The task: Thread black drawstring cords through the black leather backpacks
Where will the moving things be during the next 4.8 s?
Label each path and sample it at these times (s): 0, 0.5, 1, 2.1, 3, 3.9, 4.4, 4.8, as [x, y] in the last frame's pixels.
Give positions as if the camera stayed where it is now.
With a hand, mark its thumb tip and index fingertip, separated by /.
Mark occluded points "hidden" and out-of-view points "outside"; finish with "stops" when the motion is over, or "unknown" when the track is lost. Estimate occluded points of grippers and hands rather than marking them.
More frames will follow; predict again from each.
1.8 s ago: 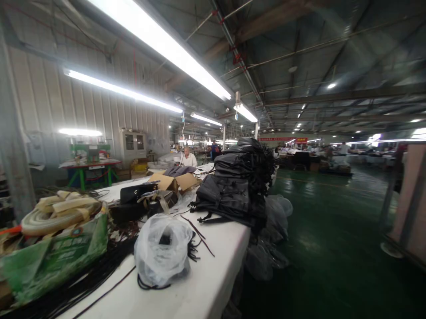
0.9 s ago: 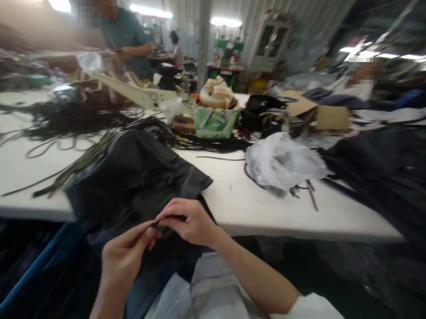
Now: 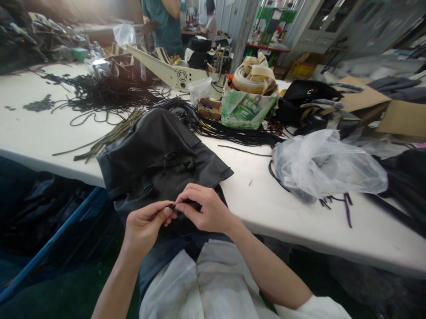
black drawstring cord: [173, 206] [173, 208] [173, 209] [174, 203] [183, 201] [187, 199] [182, 203] [181, 203]
thin metal pin: [250, 183] [250, 183] [250, 183] [250, 183] hidden hidden [185, 205] [182, 205]
left hand: [172, 209]/[173, 203] [170, 211]/[171, 205] [170, 213]/[174, 208] [177, 209]/[176, 202] [176, 212]/[174, 204] [179, 210]/[179, 203] stops
right hand: [179, 206]/[178, 208] [179, 209]/[178, 211] [178, 210]/[176, 213] [180, 203]/[172, 205] [222, 175]/[215, 170] [251, 183]/[252, 186] [195, 205]/[182, 202] [191, 208]/[181, 208]

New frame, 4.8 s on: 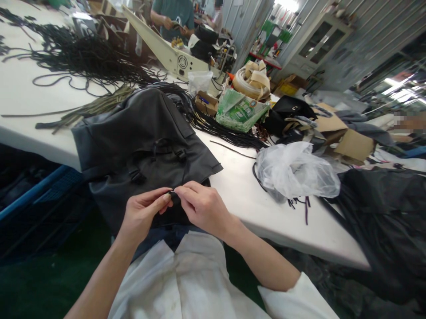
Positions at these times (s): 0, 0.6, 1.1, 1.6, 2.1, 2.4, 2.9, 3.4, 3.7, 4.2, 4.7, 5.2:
black drawstring cord: [172, 191] [170, 191] [171, 191] [171, 192] [171, 191] [170, 192] [171, 194] [174, 198] [172, 199] [171, 195] [172, 202] [176, 200]
left hand: [170, 197]/[170, 190] [169, 199]/[168, 191] [168, 198]/[168, 191] [169, 199]/[168, 191] [170, 199]/[169, 192] [170, 198]/[169, 192] [172, 201]/[171, 194] [173, 204]/[177, 197] [173, 205]/[177, 199] [170, 200]/[165, 194] [173, 206]/[169, 202] [177, 206]/[177, 202]
right hand: [182, 196]/[172, 195] [181, 198]/[172, 198] [181, 198]/[173, 199] [180, 198]/[173, 200] [180, 197]/[173, 199] [180, 199]/[174, 201] [178, 200]/[173, 204] [180, 201]/[176, 203] [179, 200]/[172, 203] [173, 200]/[171, 193] [172, 204]/[172, 206] [175, 207]/[176, 195]

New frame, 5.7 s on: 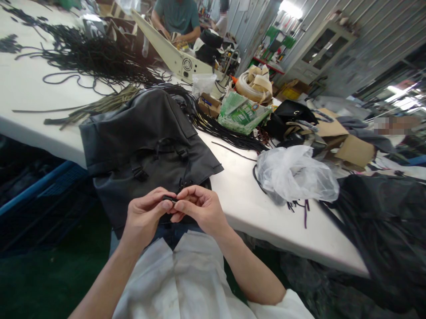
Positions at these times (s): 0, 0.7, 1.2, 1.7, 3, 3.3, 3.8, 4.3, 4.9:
black drawstring cord: [176, 198] [180, 197] [178, 196] [174, 201] [160, 197] [162, 193] [161, 194] [162, 194] [163, 196]
left hand: [173, 201]/[174, 198] [169, 201]/[174, 203] [173, 201]/[177, 203] [172, 207]/[176, 209] [152, 191]/[160, 196] [154, 191]/[163, 190] [156, 193]/[163, 190] [157, 192]/[166, 191] [160, 193]/[168, 192]
right hand: [176, 205]/[178, 200] [172, 213]/[173, 206] [173, 213]/[173, 210] [171, 214]/[173, 212] [178, 202]/[171, 197] [181, 199]/[173, 197] [174, 195]/[165, 195] [177, 194]/[169, 195] [176, 197]/[167, 199]

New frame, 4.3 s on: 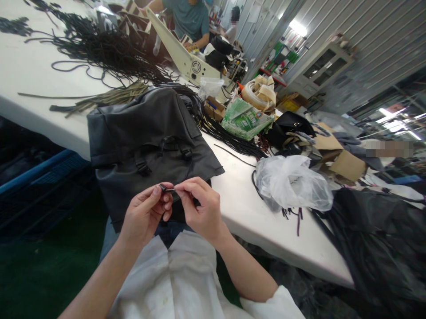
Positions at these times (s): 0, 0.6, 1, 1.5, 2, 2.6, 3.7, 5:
black drawstring cord: [167, 190] [168, 192] [170, 192] [175, 192] [177, 192] [178, 197] [183, 199] hidden
thin metal pin: [170, 190] [171, 193] hidden hidden hidden hidden hidden [238, 170]
left hand: [163, 188]/[170, 187] [166, 188]/[172, 189] [171, 190]/[174, 190] [175, 192]/[177, 191] [177, 193]/[180, 199] [178, 199]/[180, 213] [184, 203]/[187, 202] unknown
right hand: [183, 191]/[176, 191] [181, 194]/[172, 195] [179, 197]/[170, 195] [182, 202]/[176, 198] [181, 203]/[177, 193] [183, 212]/[176, 198] [188, 205]/[181, 196] [241, 172]/[236, 169]

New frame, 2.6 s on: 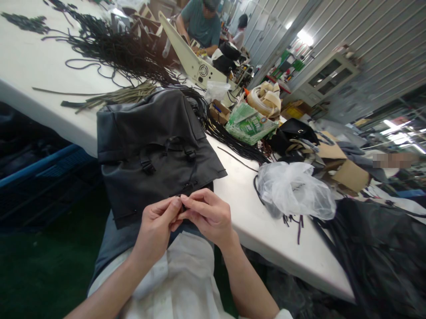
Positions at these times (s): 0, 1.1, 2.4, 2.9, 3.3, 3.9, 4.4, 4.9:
black drawstring cord: [182, 198] [186, 199] hidden [178, 195] [167, 188] [149, 180] [158, 177] [164, 176]
thin metal pin: hidden hidden [241, 174] [250, 169] stops
left hand: [182, 199]/[183, 213] [188, 203]/[190, 203] unknown
right hand: [186, 212]/[181, 198] [191, 205]/[185, 197] [243, 176]/[239, 173] [195, 196]/[198, 176] [171, 194]/[166, 183] [167, 190]/[164, 178] [173, 186]/[171, 179] [176, 190]/[181, 179]

